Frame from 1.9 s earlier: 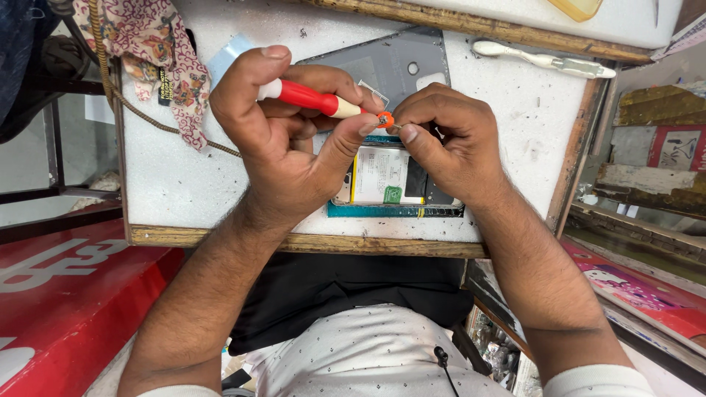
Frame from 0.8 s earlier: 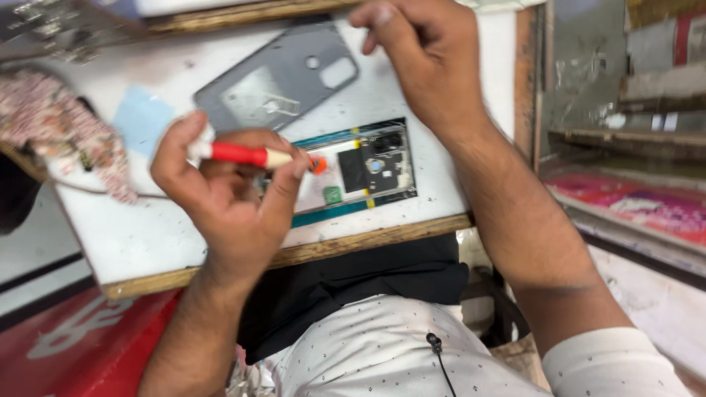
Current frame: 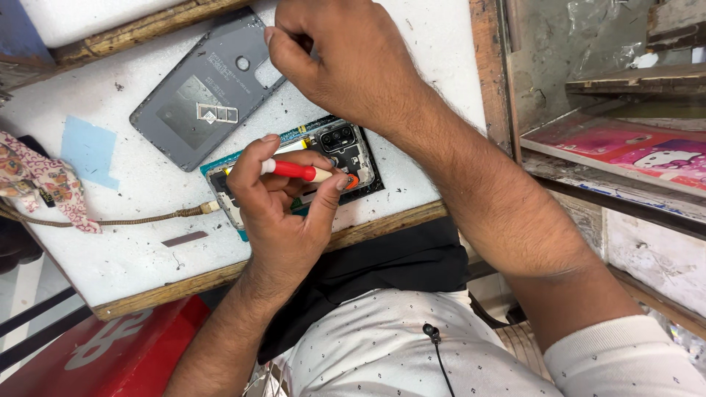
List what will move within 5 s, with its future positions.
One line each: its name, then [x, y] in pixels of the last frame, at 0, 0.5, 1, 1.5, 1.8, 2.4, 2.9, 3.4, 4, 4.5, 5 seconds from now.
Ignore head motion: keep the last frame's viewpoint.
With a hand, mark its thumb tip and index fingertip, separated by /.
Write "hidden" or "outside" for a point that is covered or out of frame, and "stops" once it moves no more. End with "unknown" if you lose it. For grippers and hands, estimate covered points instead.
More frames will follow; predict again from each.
red and cream screwdriver with orange magnetizer: [307, 173] [261, 152] [279, 147] [285, 143] [284, 145] [271, 147] [277, 146] [288, 142] [283, 142] [285, 141] [319, 162]
left hand: [339, 180]/[279, 141] [295, 145]/[214, 127] [314, 146]/[237, 119] [322, 144]/[242, 114] [319, 143]/[246, 118] [304, 144]/[227, 120] [310, 141]/[232, 117] [321, 142]/[247, 113] [314, 142]/[244, 114] [318, 137]/[245, 112] [362, 159]/[336, 150]
right hand: [274, 33]/[299, 57] [320, 25]/[342, 38] [340, 28]/[365, 50] [364, 124]/[352, 89] [354, 146]/[343, 105] [354, 145]/[349, 109] [361, 147]/[348, 112] [361, 144]/[348, 113] [362, 141]/[346, 112] [355, 135]/[351, 112] [342, 112]/[344, 95]

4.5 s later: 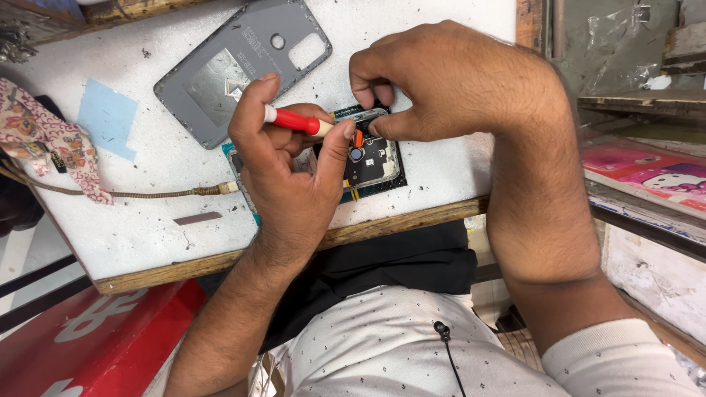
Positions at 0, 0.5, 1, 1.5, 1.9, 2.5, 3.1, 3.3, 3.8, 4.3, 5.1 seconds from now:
red and cream screwdriver with orange magnetizer: [312, 126] [349, 149] [397, 154] [392, 150] [389, 146] [369, 160] [363, 163] [375, 163] [133, 119] [126, 117] [188, 115]
left hand: [345, 125]/[277, 92] [390, 149]/[370, 137] [408, 161]/[463, 157] [393, 151]/[425, 125] [390, 157]/[442, 144] [392, 155]/[432, 143] [384, 172]/[418, 163] [397, 160]/[433, 157] [164, 112]/[63, 92] [149, 116]/[50, 92] [227, 111]/[110, 93]
right hand: [380, 126]/[378, 102] [370, 102]/[374, 85] [365, 97]/[373, 84] [370, 96]/[374, 82] [369, 102]/[373, 78] [359, 94]/[363, 82] [362, 102]/[360, 82] [356, 88]/[359, 80] [362, 92]/[359, 81] [355, 89]/[348, 79] [301, 138]/[276, 100]

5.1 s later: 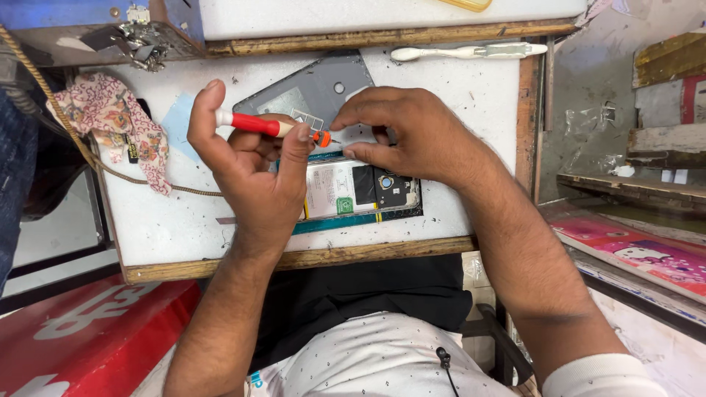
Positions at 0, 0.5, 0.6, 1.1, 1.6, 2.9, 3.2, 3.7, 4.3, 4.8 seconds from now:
red and cream screwdriver with orange magnetizer: [272, 128] [275, 133] [275, 135] [305, 147] [355, 171] hidden hidden hidden [251, 105] [277, 122]
left hand: [299, 130]/[225, 103] [305, 133]/[229, 106] [306, 132]/[228, 108] [333, 145]/[273, 126] [374, 172]/[339, 147] [416, 157]/[447, 128] [410, 164]/[447, 145] [417, 168]/[452, 143] [275, 115]/[275, 64] [298, 159]/[278, 94]
right hand: [349, 160]/[336, 128] [348, 149]/[346, 134] [347, 152]/[347, 135] [343, 151]/[347, 134] [421, 40]/[426, 50] [464, 30]/[457, 58] [467, 28]/[456, 55] [466, 22]/[450, 37] [451, 34]/[448, 44] [438, 35]/[436, 44]

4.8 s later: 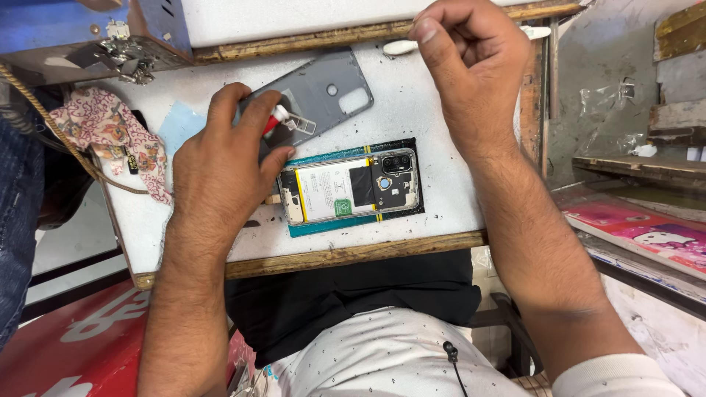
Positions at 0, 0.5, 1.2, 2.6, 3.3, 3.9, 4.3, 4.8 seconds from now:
red and cream screwdriver with orange magnetizer: [270, 124] [260, 138] [197, 164] [175, 131] [146, 165] [207, 233] [207, 241] [235, 237]
grey phone back cover: [304, 104] [301, 105] [273, 96] stops
small silver SIM tray: [300, 125] [298, 129] [269, 125] stops
left hand: [293, 159]/[269, 95] [249, 138]/[255, 105] [195, 183]/[189, 140] [256, 239]/[247, 223] [178, 183]/[143, 167] [240, 228]/[163, 218] [240, 237]/[160, 230] [268, 234]/[194, 221]
right hand: [425, 29]/[425, 38] [415, 38]/[415, 39] [409, 42]/[411, 48] [541, 65]/[525, 69] [382, 258]/[365, 262] [383, 253]/[368, 258] stops

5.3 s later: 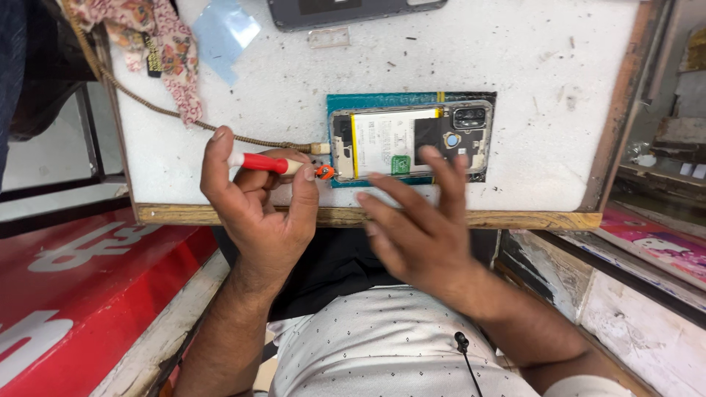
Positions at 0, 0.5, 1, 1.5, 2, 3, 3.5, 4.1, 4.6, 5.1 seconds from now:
red and cream screwdriver with orange magnetizer: [280, 165] [275, 175] [313, 197] [345, 198] [344, 178] [336, 194] [341, 194] [299, 120] [264, 60] [264, 60]
opened smartphone with exposed battery: [410, 141] [410, 141] [410, 141] [410, 141] [410, 141] [410, 141] [410, 141] [410, 141] [412, 140] [466, 115]
braided gold charging cable: [210, 127] [210, 127] [210, 127] [210, 127] [210, 127] [210, 127] [210, 127] [210, 127] [210, 127] [209, 168]
left hand: [302, 174]/[230, 139] [305, 176]/[225, 151] [342, 192]/[327, 193] [346, 211]/[373, 204] [344, 208]/[361, 188] [359, 204]/[370, 198] [363, 207]/[378, 199] [293, 92]/[299, 50] [401, 179]/[434, 74] [447, 140]/[438, 103]
right hand: [371, 219]/[367, 196] [342, 224]/[349, 185] [348, 217]/[353, 190] [356, 211]/[356, 187] [359, 209]/[360, 191] [358, 211]/[359, 194] [360, 212]/[363, 200] [396, 233]/[387, 229] [446, 225]/[441, 222] [506, 158]/[507, 102]

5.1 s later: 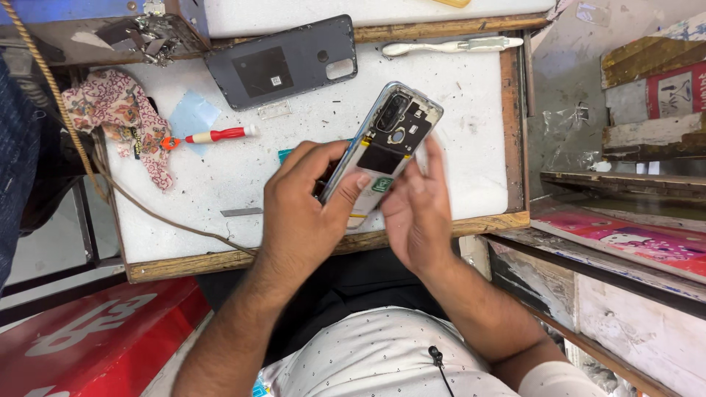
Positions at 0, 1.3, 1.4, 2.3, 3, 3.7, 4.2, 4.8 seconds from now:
opened smartphone with exposed battery: [378, 154] [372, 166] [372, 166] [374, 166] [375, 164] [369, 166] stops
braided gold charging cable: [176, 224] [181, 234] [182, 233] [182, 231] [180, 229] [167, 236] [174, 232] [175, 232]
left hand: [365, 175]/[354, 149] [341, 183]/[335, 182] [339, 183]/[335, 181] [338, 186]/[334, 183] [317, 187]/[316, 185] [303, 217]/[306, 202] [336, 173]/[331, 162] [336, 172]/[334, 166]
right hand: [416, 181]/[414, 139] [378, 181]/[372, 156] [379, 180]/[372, 156] [381, 180]/[373, 156] [383, 174]/[374, 152] [381, 176]/[371, 154] stops

